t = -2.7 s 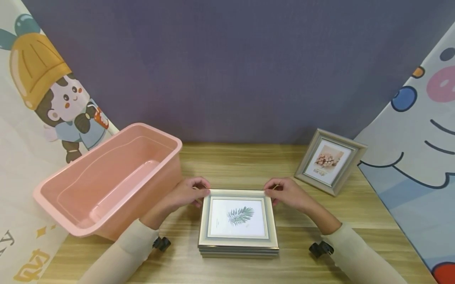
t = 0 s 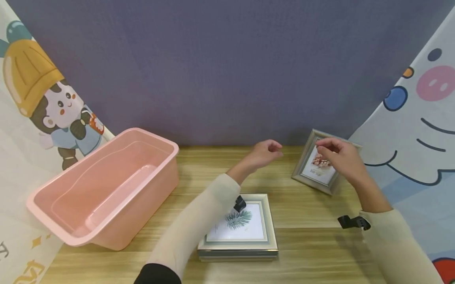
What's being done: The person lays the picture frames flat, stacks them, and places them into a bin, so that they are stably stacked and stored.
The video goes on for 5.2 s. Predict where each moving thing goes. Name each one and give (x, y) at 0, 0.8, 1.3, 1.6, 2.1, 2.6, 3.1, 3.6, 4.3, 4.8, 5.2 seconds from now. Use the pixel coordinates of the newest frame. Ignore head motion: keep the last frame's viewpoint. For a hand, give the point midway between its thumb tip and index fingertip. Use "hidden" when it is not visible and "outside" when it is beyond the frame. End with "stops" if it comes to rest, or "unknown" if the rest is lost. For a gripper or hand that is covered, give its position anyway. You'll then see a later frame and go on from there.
picture frame with pink flower print: (322, 164) (322, 164) (322, 164) (325, 162) (324, 162) (326, 162) (324, 161) (324, 157) (316, 150) (306, 148) (292, 150)
left hand: (286, 152) (302, 151) (304, 155) (303, 158) (307, 157) (308, 158) (304, 157) (304, 152) (300, 139) (293, 134) (285, 132)
right hand: (321, 147) (362, 137) (358, 140) (359, 145) (360, 145) (360, 146) (360, 145) (362, 145) (360, 145) (347, 152) (329, 161)

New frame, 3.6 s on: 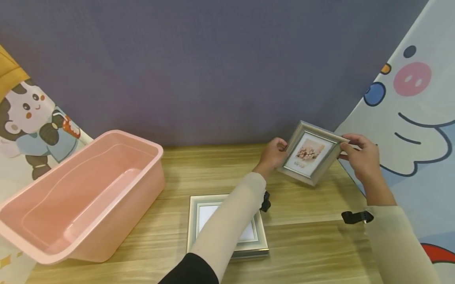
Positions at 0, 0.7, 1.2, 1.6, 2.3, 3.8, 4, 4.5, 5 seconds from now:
picture frame with pink flower print: (310, 154) (303, 148) (292, 146) (279, 148) (254, 157) (246, 159) stops
left hand: (291, 149) (286, 137) (280, 132) (272, 130) (257, 136) (247, 142) (247, 143) (246, 143) (231, 143)
right hand: (345, 141) (343, 141) (331, 148) (315, 157) (285, 174) (281, 149) (280, 150) (281, 151) (287, 151)

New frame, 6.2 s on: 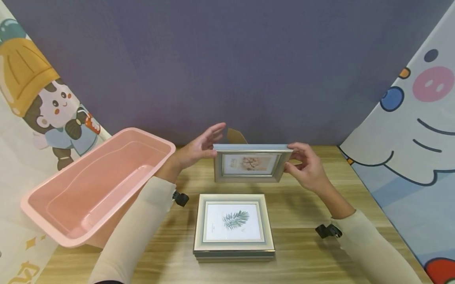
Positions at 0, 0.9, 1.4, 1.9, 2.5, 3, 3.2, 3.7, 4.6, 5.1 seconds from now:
picture frame with pink flower print: (251, 163) (251, 163) (250, 164) (251, 164) (250, 165) (246, 168) (244, 174) (238, 191) (232, 217) (233, 220)
left hand: (222, 136) (224, 137) (223, 140) (222, 148) (220, 152) (215, 146) (214, 149) (209, 164) (203, 191) (204, 194)
right hand: (291, 156) (291, 157) (291, 157) (291, 156) (290, 156) (289, 155) (286, 157) (274, 169) (262, 195) (263, 198)

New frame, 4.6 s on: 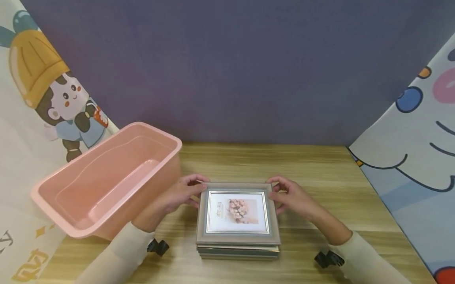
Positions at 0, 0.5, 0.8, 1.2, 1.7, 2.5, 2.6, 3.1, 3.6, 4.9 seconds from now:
pink plastic bin: (112, 182) (112, 182) (112, 182) (112, 182) (112, 182) (112, 182) (112, 182) (112, 182) (114, 182) (142, 171)
left hand: (209, 186) (210, 188) (211, 189) (210, 189) (210, 189) (176, 170) (169, 167) (150, 171) (151, 179) (169, 178)

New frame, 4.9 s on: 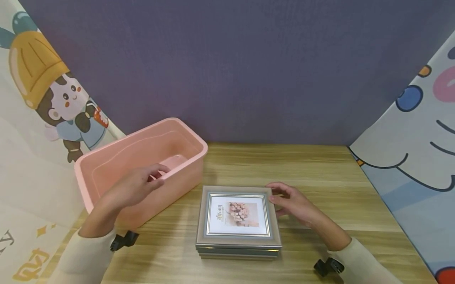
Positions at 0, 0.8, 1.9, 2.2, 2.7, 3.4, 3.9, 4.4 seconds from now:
pink plastic bin: (141, 171) (172, 159) (219, 150) (231, 143) (245, 138) stops
left hand: (167, 178) (188, 171) (227, 163) (240, 157) (253, 152) (244, 145) (219, 152) (210, 178)
right hand: (270, 194) (270, 193) (269, 194) (272, 185) stops

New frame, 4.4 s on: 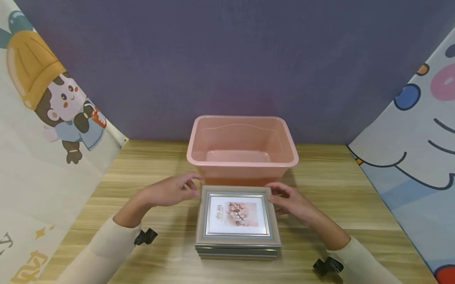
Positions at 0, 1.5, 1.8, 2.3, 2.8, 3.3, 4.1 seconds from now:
left hand: (203, 188) (204, 193) (203, 193) (203, 192) (204, 195) (203, 198) (200, 194)

